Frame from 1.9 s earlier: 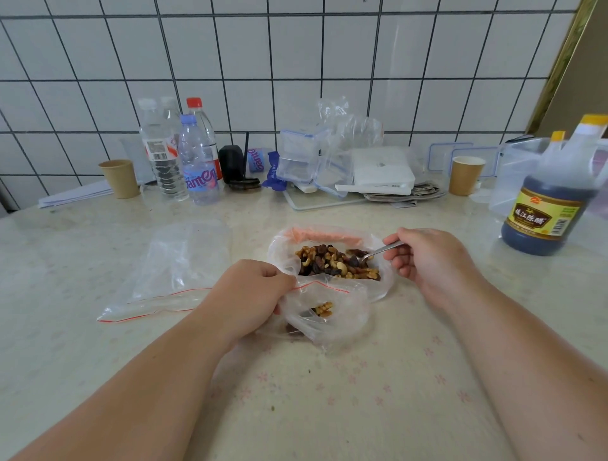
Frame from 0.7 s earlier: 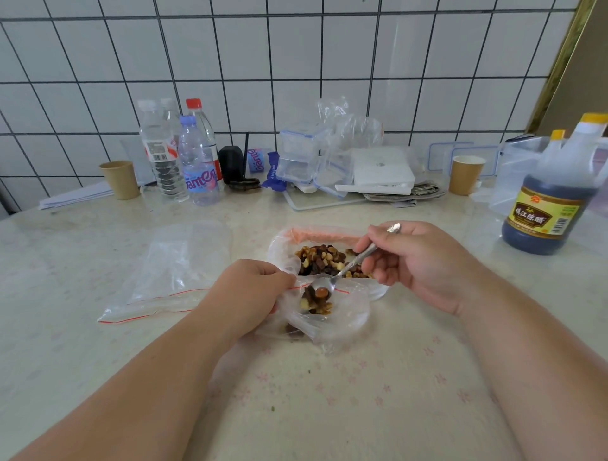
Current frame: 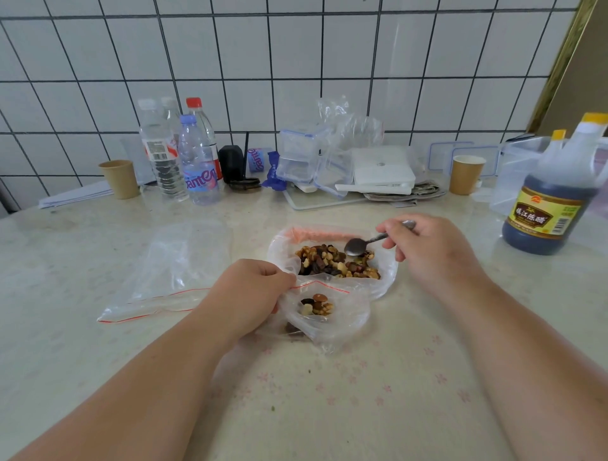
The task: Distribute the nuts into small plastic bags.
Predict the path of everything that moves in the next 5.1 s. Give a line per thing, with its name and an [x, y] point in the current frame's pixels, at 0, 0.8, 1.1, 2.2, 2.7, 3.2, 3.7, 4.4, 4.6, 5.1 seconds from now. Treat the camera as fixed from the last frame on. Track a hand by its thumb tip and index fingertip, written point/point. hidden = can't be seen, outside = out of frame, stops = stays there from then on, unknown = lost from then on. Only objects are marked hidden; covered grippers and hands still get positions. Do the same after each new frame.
metal spoon: [372, 240] [369, 255] [369, 244] [349, 259] [374, 242] [369, 254] [371, 239] [338, 283] [352, 249] [368, 245]
right hand: [389, 222]/[376, 231] [390, 241]/[377, 248] [399, 233]/[387, 239] [377, 223]/[362, 241] [395, 224]/[380, 232] [390, 239]/[374, 247] [402, 227]/[386, 233] [355, 252]/[343, 270] [386, 214]/[368, 231] [389, 225]/[375, 238]

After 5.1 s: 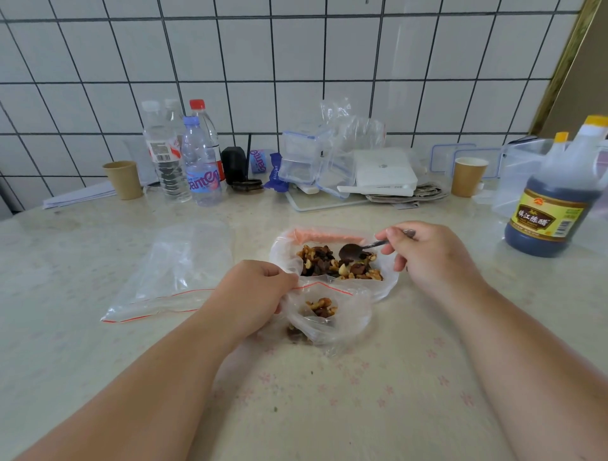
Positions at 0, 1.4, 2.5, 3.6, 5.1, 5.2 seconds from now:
metal spoon: [371, 246] [359, 261] [373, 242] [375, 251] [362, 240] [370, 236]
left hand: [290, 275]/[282, 298] [292, 278]/[281, 300] [291, 273]/[290, 296] [289, 274]/[279, 299] [291, 271]/[297, 293] [291, 271]/[296, 294]
right hand: [391, 227]/[377, 240] [377, 227]/[368, 247] [394, 224]/[379, 233] [400, 240]/[383, 246] [398, 210]/[379, 225] [402, 216]/[382, 226]

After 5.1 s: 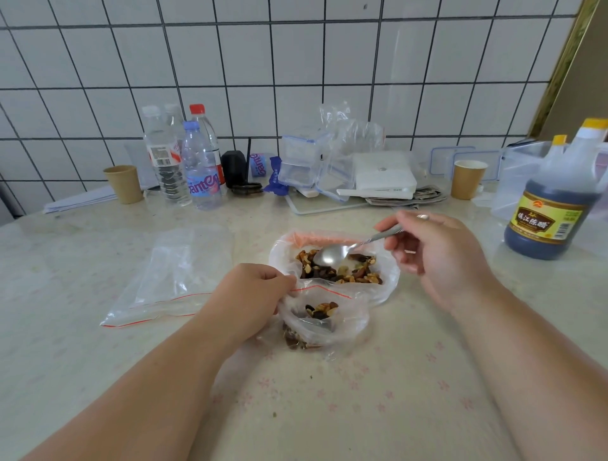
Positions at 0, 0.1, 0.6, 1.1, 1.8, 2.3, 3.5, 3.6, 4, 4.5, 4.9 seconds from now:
metal spoon: [361, 243] [369, 239] [366, 251] [364, 261] [359, 257] [343, 275] [359, 262] [364, 261] [373, 250] [342, 275] [352, 259]
left hand: [291, 274]/[297, 297] [291, 275]/[295, 298] [291, 276]/[295, 299] [291, 276]/[295, 299] [290, 276]/[291, 300] [289, 277]/[289, 301] [292, 278]/[283, 309] [293, 278]/[283, 306] [290, 275]/[280, 305] [292, 272]/[297, 295] [291, 273]/[295, 296]
right hand: [397, 214]/[378, 229] [401, 219]/[381, 230] [391, 227]/[373, 241] [388, 243]/[372, 251] [384, 232]/[371, 246] [369, 239]/[354, 258] [380, 240]/[366, 253] [387, 241]/[374, 252] [400, 233]/[386, 242] [361, 240]/[348, 260] [384, 219]/[366, 241]

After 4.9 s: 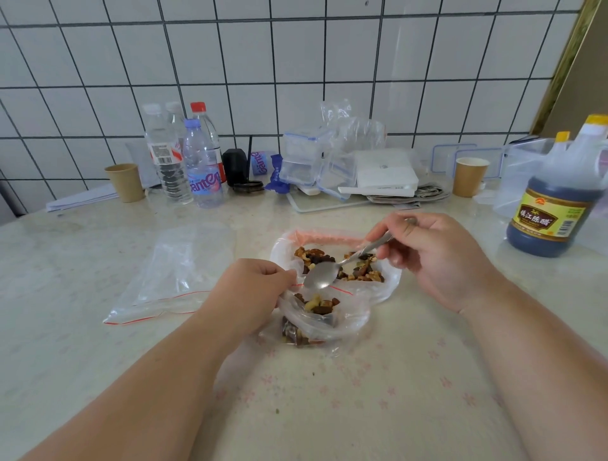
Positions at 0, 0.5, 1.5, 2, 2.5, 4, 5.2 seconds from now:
metal spoon: [354, 257] [362, 250] [370, 248] [342, 280] [358, 244] [373, 247] [372, 251]
left hand: [293, 271]/[297, 293] [292, 271]/[289, 298] [293, 275]/[282, 305] [293, 272]/[297, 295] [294, 272]/[298, 294] [294, 270]/[294, 296] [293, 269]/[298, 292]
right hand: [387, 216]/[368, 238] [384, 232]/[369, 246] [394, 225]/[382, 238] [362, 246]/[346, 265] [394, 208]/[375, 226] [405, 225]/[389, 238] [398, 228]/[382, 238]

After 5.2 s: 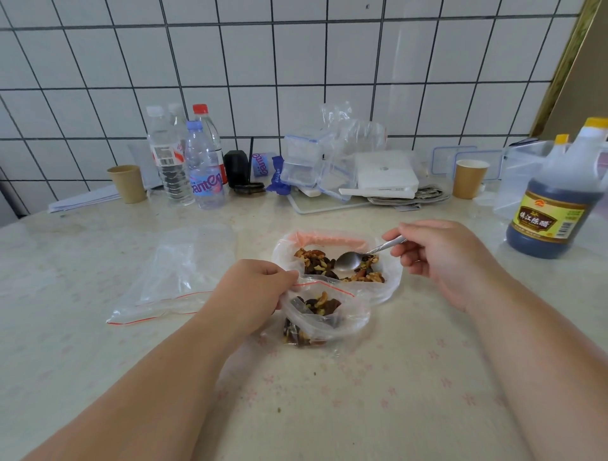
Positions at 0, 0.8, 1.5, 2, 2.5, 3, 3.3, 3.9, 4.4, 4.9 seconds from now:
metal spoon: [372, 252] [387, 269] stops
clear zip bag with nuts: [324, 312] [323, 312] [328, 292] [328, 288] [326, 285] [334, 298] [329, 298] [328, 285] [330, 292] [333, 291]
left hand: [295, 270]/[299, 292] [297, 270]/[298, 296] [289, 260]/[297, 271] [291, 260]/[295, 254] [285, 254]/[303, 268] [317, 285]/[309, 287] [282, 271]/[278, 274] [310, 266]/[310, 271] [292, 282]/[290, 276] [315, 267]/[313, 264]
right hand: [399, 230]/[383, 240] [386, 248]/[401, 253] [352, 274]/[358, 274] [368, 281]/[357, 267] [353, 233]/[347, 256] [364, 267]/[364, 273] [376, 275]/[367, 273] [366, 239]/[358, 240] [376, 272]/[362, 266] [340, 248]/[347, 262]

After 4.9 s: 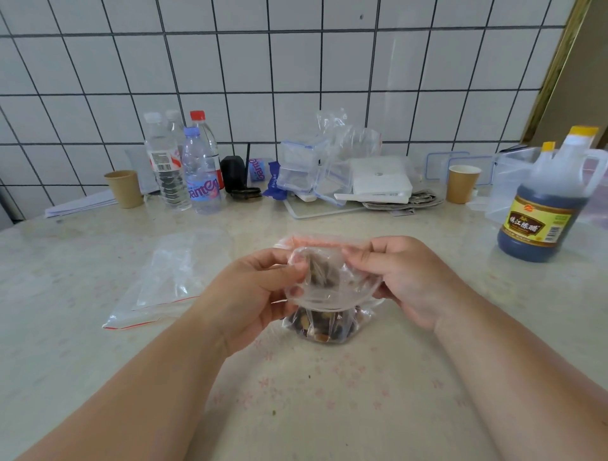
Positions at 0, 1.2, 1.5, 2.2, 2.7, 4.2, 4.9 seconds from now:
clear zip bag with nuts: [327, 295] [323, 292] [323, 289] [344, 245] [424, 194] [418, 225] [418, 225]
left hand: [309, 272]/[307, 268] [281, 285]/[275, 280] [285, 262]/[283, 270] [298, 179]/[305, 177] [375, 153]/[385, 146] [154, 286]/[171, 266] [187, 272]/[182, 264]
right hand: [334, 253]/[341, 266] [367, 273]/[370, 266] [346, 252]/[360, 251] [417, 178]/[399, 180] [490, 126]/[472, 137] [224, 271]/[219, 272] [216, 252]/[219, 261]

